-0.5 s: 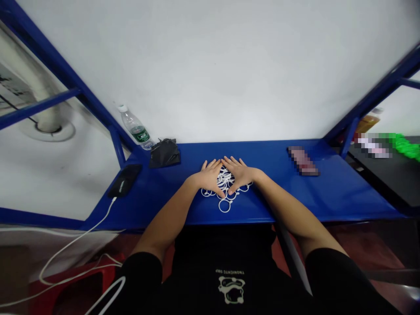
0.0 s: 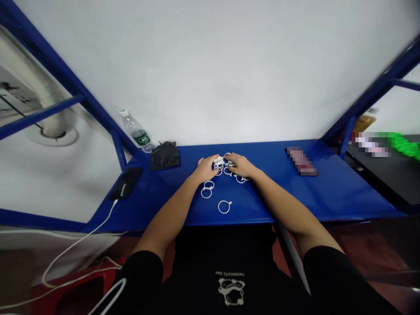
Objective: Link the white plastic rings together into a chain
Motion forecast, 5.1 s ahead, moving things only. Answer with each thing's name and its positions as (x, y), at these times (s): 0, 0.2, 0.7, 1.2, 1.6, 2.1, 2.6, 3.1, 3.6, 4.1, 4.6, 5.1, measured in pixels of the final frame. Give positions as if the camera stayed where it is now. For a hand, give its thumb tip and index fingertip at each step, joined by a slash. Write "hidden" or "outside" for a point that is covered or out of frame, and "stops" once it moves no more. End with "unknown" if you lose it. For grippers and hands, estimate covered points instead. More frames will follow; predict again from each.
pile of white plastic rings: (222, 168) (221, 167) (223, 165) (226, 162) (229, 158) (224, 157) (223, 154) stops
white plastic ring: (224, 207) (224, 207) (224, 207) (225, 177) hidden hidden hidden hidden hidden hidden hidden hidden
white plastic ring: hidden hidden hidden hidden hidden hidden hidden hidden (226, 167) (227, 177) (228, 178) (232, 186)
left hand: (218, 169)/(219, 155) (218, 184)/(218, 160) (225, 181)/(220, 157) (221, 188)/(219, 158) (226, 170)/(219, 152) (223, 170)/(219, 172) (226, 174)/(225, 164) (224, 167)/(224, 159) (224, 168)/(223, 172) (226, 174)/(223, 179) (230, 181)/(223, 182) (225, 168)/(226, 159)
right hand: (228, 168)/(222, 157) (226, 182)/(222, 155) (223, 186)/(218, 158) (221, 178)/(218, 160) (225, 165)/(220, 159) (242, 174)/(248, 170) (232, 166)/(235, 166) (232, 158)/(230, 152) (227, 167)/(226, 166) (230, 172)/(229, 173) (231, 166)/(225, 162) (228, 165)/(227, 167)

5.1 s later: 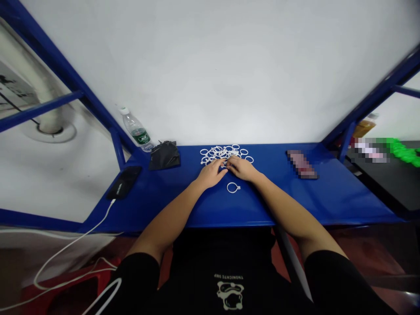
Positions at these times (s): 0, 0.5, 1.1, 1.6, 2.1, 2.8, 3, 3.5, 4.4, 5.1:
white plastic ring: hidden (225, 164) (225, 168) (226, 174) (229, 177) (229, 176) (229, 177) (224, 178) (228, 184) (222, 190)
left hand: (226, 170)/(227, 160) (222, 166)/(226, 164) (222, 166)/(225, 164) (226, 170)/(232, 167) (225, 172)/(231, 170) (225, 172)/(232, 169) (225, 173)/(231, 171) (221, 173)/(225, 175) (235, 192)/(235, 182) (216, 163)/(214, 158)
right hand: (228, 166)/(227, 168) (225, 166)/(224, 163) (227, 163)/(225, 163) (227, 169)/(224, 166) (227, 170)/(225, 162) (233, 163)/(227, 153) (233, 165)/(226, 161) (233, 165)/(225, 160) (233, 163)/(226, 163) (230, 169)/(224, 165)

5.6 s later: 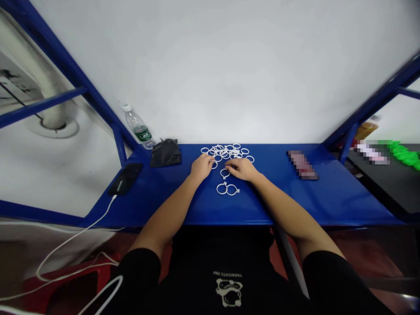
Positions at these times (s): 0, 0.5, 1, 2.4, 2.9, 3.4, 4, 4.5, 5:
left hand: (213, 160)/(215, 159) (226, 164)/(225, 161) (221, 160)/(224, 157) (227, 177)/(233, 177) (217, 161)/(215, 154) (213, 159)/(213, 159) (210, 155)/(210, 154) (218, 156)/(217, 159) (223, 160)/(216, 163)
right hand: (227, 167)/(225, 166) (228, 166)/(229, 159) (236, 160)/(232, 156) (238, 157)/(231, 150) (238, 158)/(230, 152) (238, 160)/(229, 159) (231, 168)/(223, 167) (222, 175)/(218, 166) (235, 162)/(234, 158)

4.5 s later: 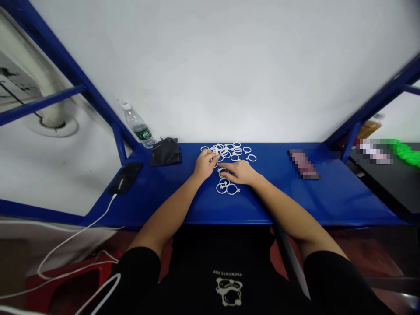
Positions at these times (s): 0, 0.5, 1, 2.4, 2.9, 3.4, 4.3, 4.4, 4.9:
white plastic ring: hidden hidden hidden (219, 158) (220, 161) (224, 165) (227, 174) stops
left hand: (218, 155)/(217, 158) (223, 159)/(216, 162) (219, 157)/(221, 154) (216, 161)/(222, 158) (217, 163)/(222, 165) (228, 168)/(225, 173) (215, 162)/(216, 158) stops
right hand: (222, 174)/(218, 165) (235, 161)/(234, 157) (237, 159)/(234, 157) (231, 157)/(235, 157) (234, 153)/(240, 155) (235, 154)/(231, 153) (235, 158)/(230, 157) (235, 159)/(230, 159) (232, 166)/(227, 168)

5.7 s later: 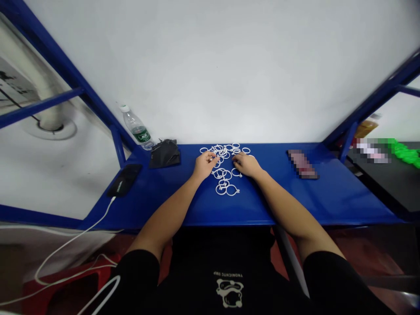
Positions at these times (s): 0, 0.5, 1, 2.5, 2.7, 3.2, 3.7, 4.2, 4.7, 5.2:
left hand: (219, 158)/(216, 157) (216, 154)/(216, 152) (216, 158)/(220, 155) (216, 158)/(217, 156) (217, 163)/(219, 159) (219, 165)/(219, 167) (214, 164)/(219, 160) (216, 158)/(215, 156) (213, 155)/(215, 154) (212, 161)/(218, 161)
right hand: (235, 163)/(232, 161) (236, 162)/(237, 160) (237, 158)/(234, 158) (231, 167)/(224, 159) (238, 164)/(232, 163) (240, 178)/(235, 173) (239, 161)/(239, 160) (245, 160)/(240, 154) (242, 160)/(237, 161) (240, 161)/(236, 164)

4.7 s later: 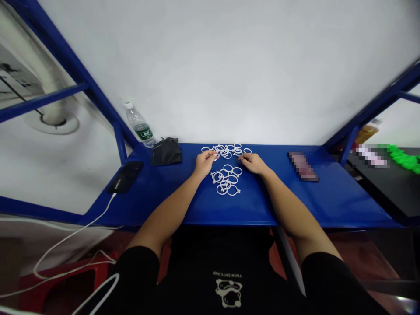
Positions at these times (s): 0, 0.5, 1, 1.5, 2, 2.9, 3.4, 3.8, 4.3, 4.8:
left hand: (215, 155)/(217, 154) (213, 160)/(219, 160) (222, 167)/(226, 169) (214, 161)/(215, 157) (214, 157)/(213, 160) (218, 156)/(218, 158) (218, 156)/(219, 151) (221, 159)/(222, 157) stops
right hand: (243, 161)/(238, 161) (241, 162)/(237, 164) (242, 160)/(240, 164) (237, 167)/(230, 159) (249, 157)/(247, 153) (245, 159)/(241, 153) (245, 157)/(241, 152) (243, 157)/(239, 152) (240, 159)/(239, 158) (240, 160)/(239, 160)

